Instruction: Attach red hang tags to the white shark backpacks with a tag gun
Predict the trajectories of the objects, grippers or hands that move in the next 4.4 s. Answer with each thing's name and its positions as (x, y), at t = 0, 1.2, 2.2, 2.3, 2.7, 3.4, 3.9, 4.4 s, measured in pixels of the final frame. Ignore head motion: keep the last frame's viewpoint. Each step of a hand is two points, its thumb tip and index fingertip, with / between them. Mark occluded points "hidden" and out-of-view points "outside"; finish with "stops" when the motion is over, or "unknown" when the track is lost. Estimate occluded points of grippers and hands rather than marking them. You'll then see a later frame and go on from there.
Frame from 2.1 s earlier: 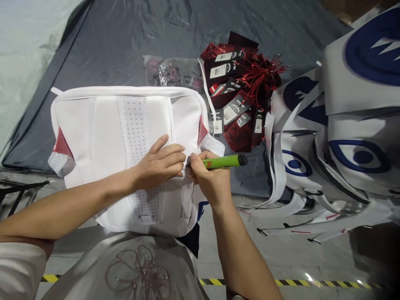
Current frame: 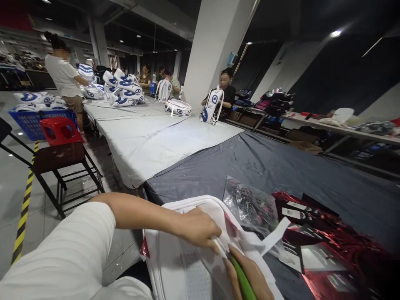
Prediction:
white shark backpack: (197, 258) (214, 282) (210, 262) (210, 261) (208, 258) (207, 257) (205, 255) (201, 252)
green pen-shaped tool: (242, 279) (253, 278) (241, 254) (246, 257) (240, 261) (239, 255) (235, 253) (234, 256)
left hand: (228, 258)/(215, 241) (216, 230)/(244, 215) (214, 223)/(235, 209) (214, 223)/(235, 209) (219, 223)/(243, 211) (225, 228)/(251, 217) (227, 227)/(248, 217) (227, 227)/(247, 217)
right hand: (232, 263)/(234, 249) (236, 249)/(238, 239) (226, 243)/(223, 238) (230, 245)/(226, 239) (231, 251)/(226, 243) (230, 250)/(227, 241) (227, 249)/(222, 239) (226, 249)/(221, 241)

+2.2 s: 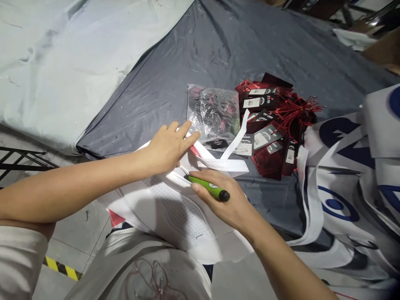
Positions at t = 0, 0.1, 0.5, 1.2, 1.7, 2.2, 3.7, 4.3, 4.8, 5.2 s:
white shark backpack: (178, 208) (177, 208) (175, 206) (174, 204) (172, 203) (168, 200) (183, 210) (192, 215) (196, 214) (197, 212)
green pen-shaped tool: (208, 187) (213, 188) (206, 191) (205, 186) (201, 185) (200, 189) (185, 186) (182, 181) stops
left hand: (177, 161)/(197, 133) (177, 160)/(197, 133) (182, 159)/(206, 132) (189, 159)/(216, 135) (191, 158)/(212, 137) (191, 158)/(211, 137) (160, 164)/(191, 121) (162, 165)/(189, 120) (161, 155)/(189, 122) (161, 156)/(180, 117)
right hand: (190, 184)/(187, 176) (196, 184)/(190, 177) (197, 185)/(191, 179) (196, 185)/(192, 178) (193, 184)/(187, 177) (192, 185)/(187, 178) (178, 183)/(173, 174) (176, 180)/(171, 169) (179, 179)/(175, 168) (175, 177)/(171, 169)

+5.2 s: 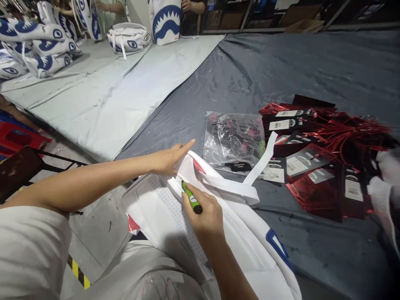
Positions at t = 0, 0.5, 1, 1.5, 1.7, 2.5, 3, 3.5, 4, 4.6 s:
white shark backpack: (206, 232) (190, 224) (184, 219) (181, 217) (181, 215) (179, 216) (181, 214) (179, 211) (182, 215) (179, 237)
green pen-shaped tool: (191, 197) (188, 194) (188, 192) (189, 192) (189, 194) (184, 196) (247, 172) (257, 180) (259, 167) (283, 191)
clear plastic bag of labels: (234, 142) (234, 142) (234, 142) (234, 142) (234, 142) (234, 142) (234, 142) (230, 140) (233, 135) (226, 133)
black and pink label: (239, 167) (239, 167) (239, 167) (239, 167) (239, 167) (239, 167) (239, 167) (236, 167) (243, 159) (225, 172)
left hand: (175, 172)/(193, 139) (176, 172)/(195, 142) (176, 172)/(195, 142) (176, 172)/(195, 143) (176, 172)/(195, 143) (174, 171)/(192, 143) (175, 169)/(193, 142) (175, 168)/(192, 143) (175, 171)/(192, 142) (205, 170)/(213, 155)
right hand: (186, 192)/(183, 184) (185, 191)/(182, 183) (184, 192)/(180, 181) (184, 192)/(181, 183) (184, 195)/(178, 184) (182, 193)/(176, 184) (247, 170)/(244, 168) (230, 169)/(236, 168) (248, 170)/(242, 164) (251, 175)/(252, 171)

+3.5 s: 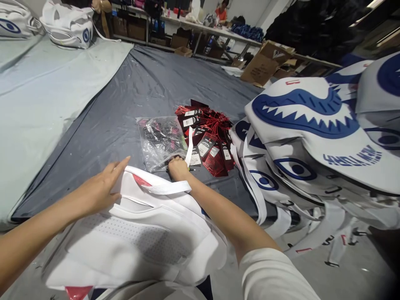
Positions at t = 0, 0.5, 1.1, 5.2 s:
white shark backpack: (134, 235) (139, 237) (136, 281) hidden
green pen-shaped tool: (187, 167) (185, 159) (195, 193) (198, 179)
black and pink label: (172, 163) (174, 156) (158, 187) hidden
left hand: (118, 190)/(128, 157) (118, 193)/(128, 156) (141, 192)/(145, 172) unknown
right hand: (169, 166)/(173, 163) (179, 163)/(175, 159) (176, 182)/(177, 177) (219, 134)/(219, 135)

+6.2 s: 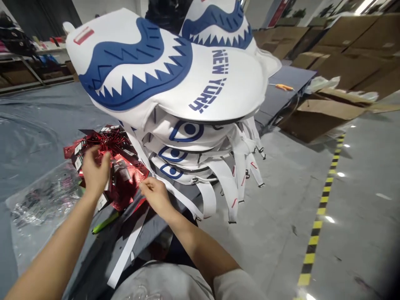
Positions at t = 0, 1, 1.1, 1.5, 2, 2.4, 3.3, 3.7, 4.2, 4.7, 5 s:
red hang tag with black barcode card: (139, 182) (175, 219) (176, 216) (176, 216) (175, 208) (183, 211) (187, 214) (186, 212) (186, 216) stops
left hand: (113, 154)/(108, 150) (194, 184)/(193, 186) (197, 184)/(193, 187) (197, 216)/(194, 187) (177, 190)/(175, 189) (182, 189)/(187, 185) (185, 191)/(188, 193) (186, 191)/(185, 194) (186, 193)/(186, 194) (187, 194)/(185, 190) (186, 192)/(183, 189)
right hand: (139, 184)/(137, 189) (198, 186)/(193, 185) (201, 185)/(198, 186) (203, 180)/(201, 182) (203, 182)/(202, 183) (196, 184)/(192, 184) (192, 190)/(189, 193) (191, 190)/(191, 195) (191, 191)/(191, 196) (188, 191)/(190, 195) (187, 190)/(189, 188)

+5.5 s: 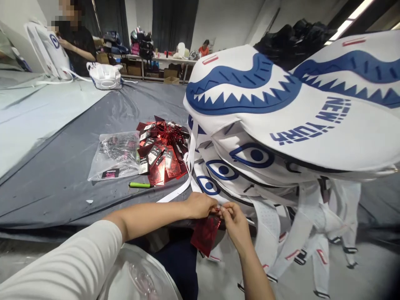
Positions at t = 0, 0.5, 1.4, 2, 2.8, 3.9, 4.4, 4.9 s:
red hang tag with black barcode card: (206, 232) (207, 235) (204, 234) (202, 230) (216, 225) (226, 229) stops
red hang tag with black barcode card: hidden hidden hidden hidden (164, 163) (228, 194) (242, 201) (223, 202)
left hand: (214, 210)/(214, 209) (217, 213)/(215, 214) (216, 213)/(215, 212) (215, 213)/(214, 215) (173, 153)/(174, 156) (237, 187)/(240, 188) (252, 196)/(247, 195) (225, 210)/(239, 191)
right hand: (220, 207)/(223, 208) (218, 206)/(223, 208) (220, 208)/(224, 211) (221, 208)/(223, 211) (230, 218)/(229, 214) (259, 196)/(257, 192) (286, 199)/(285, 202) (276, 193)/(274, 197)

